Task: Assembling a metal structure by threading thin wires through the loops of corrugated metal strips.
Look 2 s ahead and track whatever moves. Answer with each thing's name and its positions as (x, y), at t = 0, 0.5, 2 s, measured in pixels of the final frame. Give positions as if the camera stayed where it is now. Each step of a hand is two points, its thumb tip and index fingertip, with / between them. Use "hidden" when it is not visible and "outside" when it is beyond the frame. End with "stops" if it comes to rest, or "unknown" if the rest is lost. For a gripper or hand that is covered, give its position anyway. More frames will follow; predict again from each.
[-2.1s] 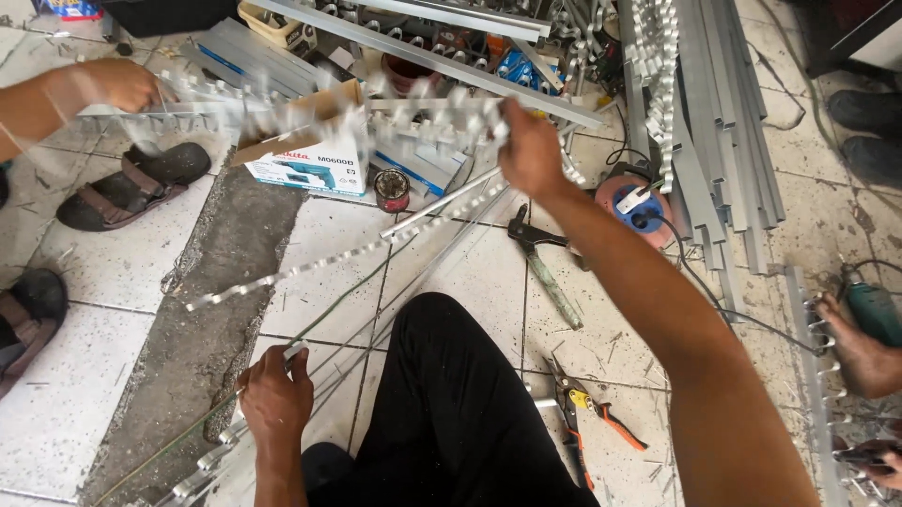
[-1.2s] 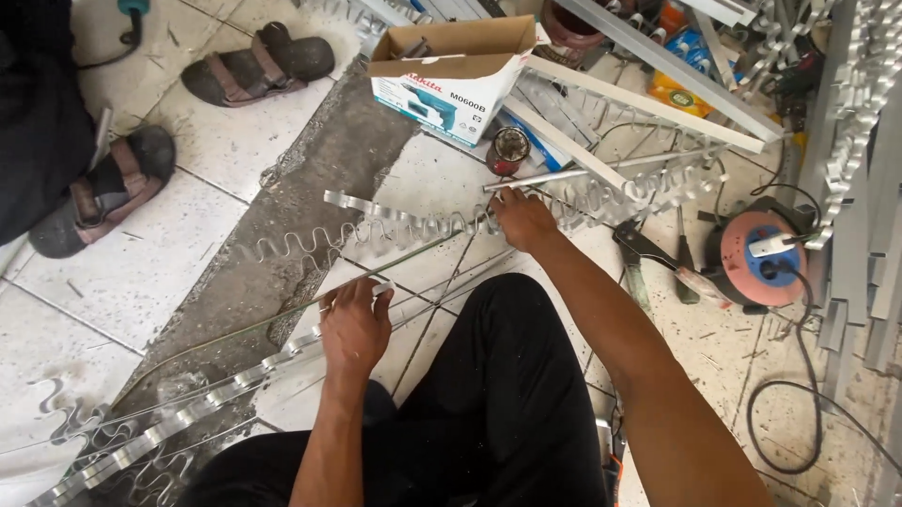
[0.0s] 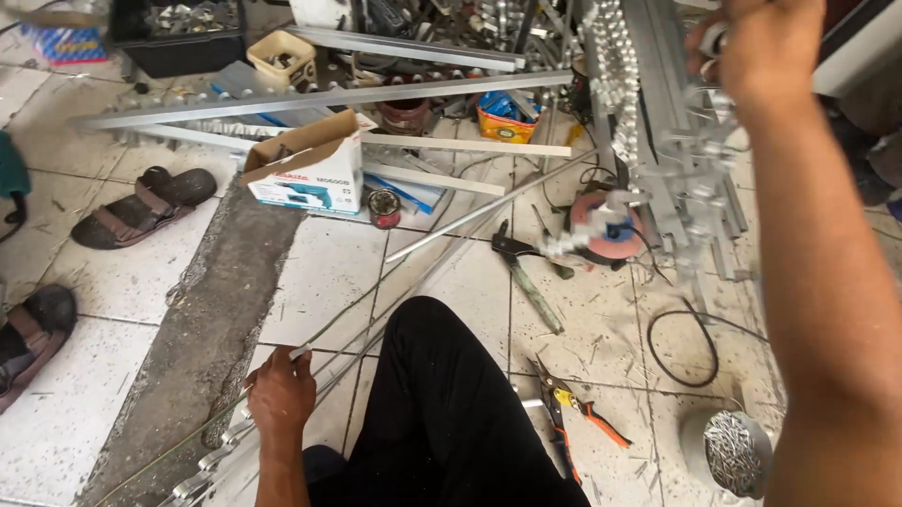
wavy corrugated metal strip: (700, 148) (680, 210) (618, 68)
long wavy corrugated metal strip: (218, 453) (223, 450) (283, 372)
left hand: (303, 357)/(292, 358) (303, 360)/(293, 359) (293, 369)/(280, 371)
right hand: outside (673, 194)/(673, 187) (552, 157)/(556, 149)

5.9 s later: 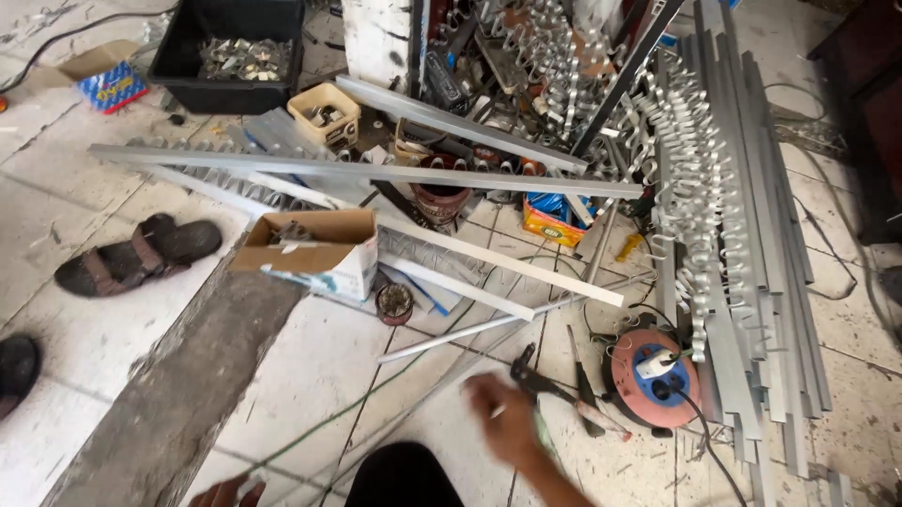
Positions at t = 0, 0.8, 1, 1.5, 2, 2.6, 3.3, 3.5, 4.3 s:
left hand: (258, 484)/(243, 479) (317, 453)/(292, 419) (281, 454)/(283, 428) (241, 504)/(225, 490) outside outside outside outside outside
right hand: (475, 395)/(465, 391) (340, 429)/(338, 420) (340, 404)/(327, 413) (298, 433)/(294, 467) (225, 485)/outside outside (163, 450)/(170, 435) (183, 496)/(206, 469) outside

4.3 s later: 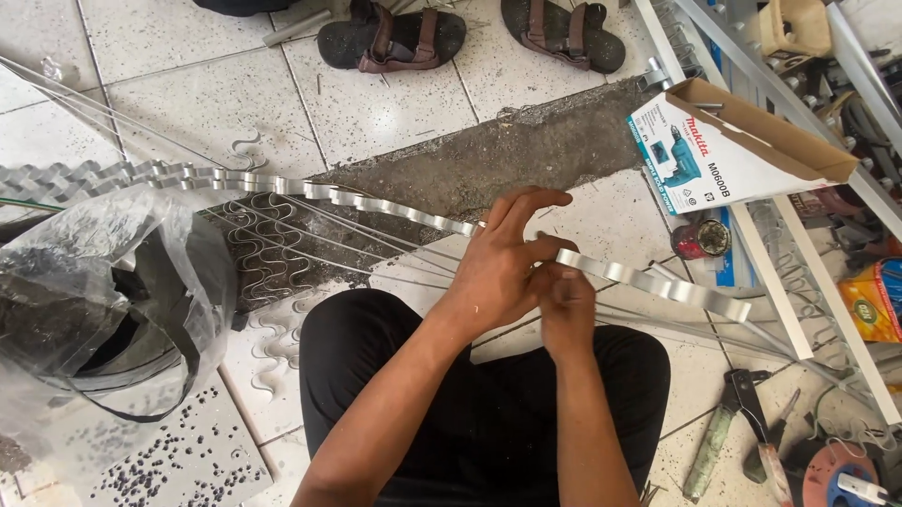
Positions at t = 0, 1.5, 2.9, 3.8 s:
long wavy corrugated metal strip: (388, 208) (431, 248) (435, 257) (548, 255)
left hand: (577, 266)/(569, 253) (560, 285)/(554, 267) (549, 291)/(548, 219) (549, 277)/(532, 273)
right hand: (542, 271)/(527, 281) (523, 271)/(516, 273) (539, 269)/(518, 271) (586, 280)/(593, 253)

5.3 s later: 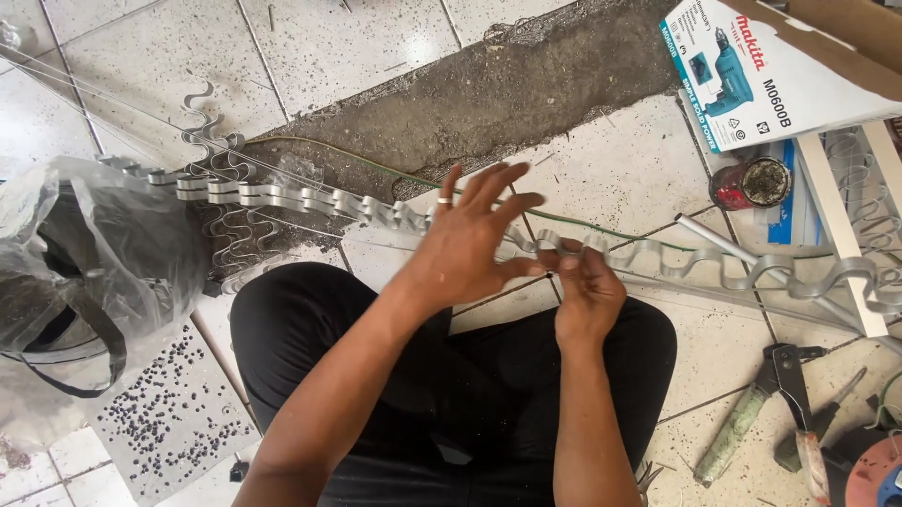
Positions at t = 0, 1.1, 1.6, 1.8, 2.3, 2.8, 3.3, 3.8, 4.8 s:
long wavy corrugated metal strip: (550, 242) (567, 244) (542, 238) (546, 241) (560, 238) (581, 215) (594, 249) (565, 243) (550, 238)
left hand: (545, 273)/(542, 201) (555, 261)/(547, 248) (522, 268)/(512, 227) (530, 266)/(522, 256) (546, 251)/(534, 243) (584, 248)/(570, 244) (643, 269)/(621, 252) (588, 253)/(571, 243) (525, 255)/(522, 263)
right hand: (569, 257)/(566, 238) (532, 271)/(528, 268) (559, 257)/(554, 252) (571, 257)/(567, 251) (578, 256)/(570, 238) (528, 272)/(525, 250) (573, 270)/(559, 246) (555, 262)/(537, 257) (580, 244)/(564, 245)

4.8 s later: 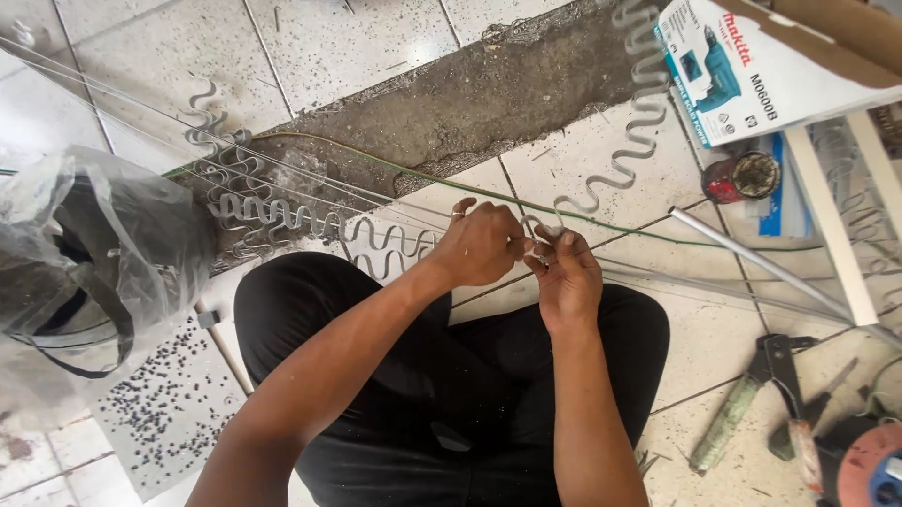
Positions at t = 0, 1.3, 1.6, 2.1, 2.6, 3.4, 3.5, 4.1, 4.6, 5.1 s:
long wavy corrugated metal strip: (543, 230) (536, 183) (550, 185) (546, 187) (552, 194) (501, 219) (498, 219) (527, 206) (520, 191) (570, 168)
left hand: (519, 246)/(516, 254) (515, 204)/(517, 201) (544, 208)/(536, 206) (540, 208)/(537, 212) (546, 216)/(546, 224) (504, 162)/(499, 135) (468, 132)/(463, 103) (529, 229)/(518, 211) (505, 216)/(501, 224) (509, 217)/(505, 208)
right hand: (571, 234)/(556, 236) (577, 186)/(562, 183) (558, 230)/(540, 228) (506, 226)/(502, 206) (518, 225)/(516, 203) (509, 229)/(505, 230) (509, 229)/(504, 231) (498, 235)/(503, 236) (616, 202)/(585, 192) (774, 71)/(757, 57)

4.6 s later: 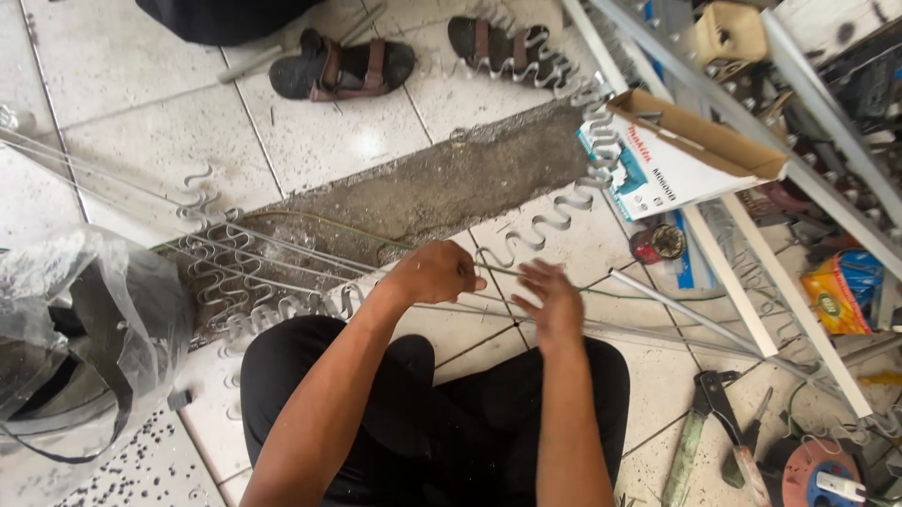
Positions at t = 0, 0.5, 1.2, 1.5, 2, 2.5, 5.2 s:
long wavy corrugated metal strip: (486, 261) (529, 241) (587, 299) (580, 306) (583, 322) (601, 307) hidden
left hand: (476, 282)/(471, 289) (482, 281)/(476, 275) (521, 314)/(513, 304) (524, 313)/(517, 299) (530, 327)/(522, 312) (529, 308)/(520, 296) unknown
right hand: (561, 267)/(535, 261) (660, 174)/(648, 165) (686, 303)/(670, 282) (663, 333)/(645, 325) outside outside (808, 378)/(791, 368)

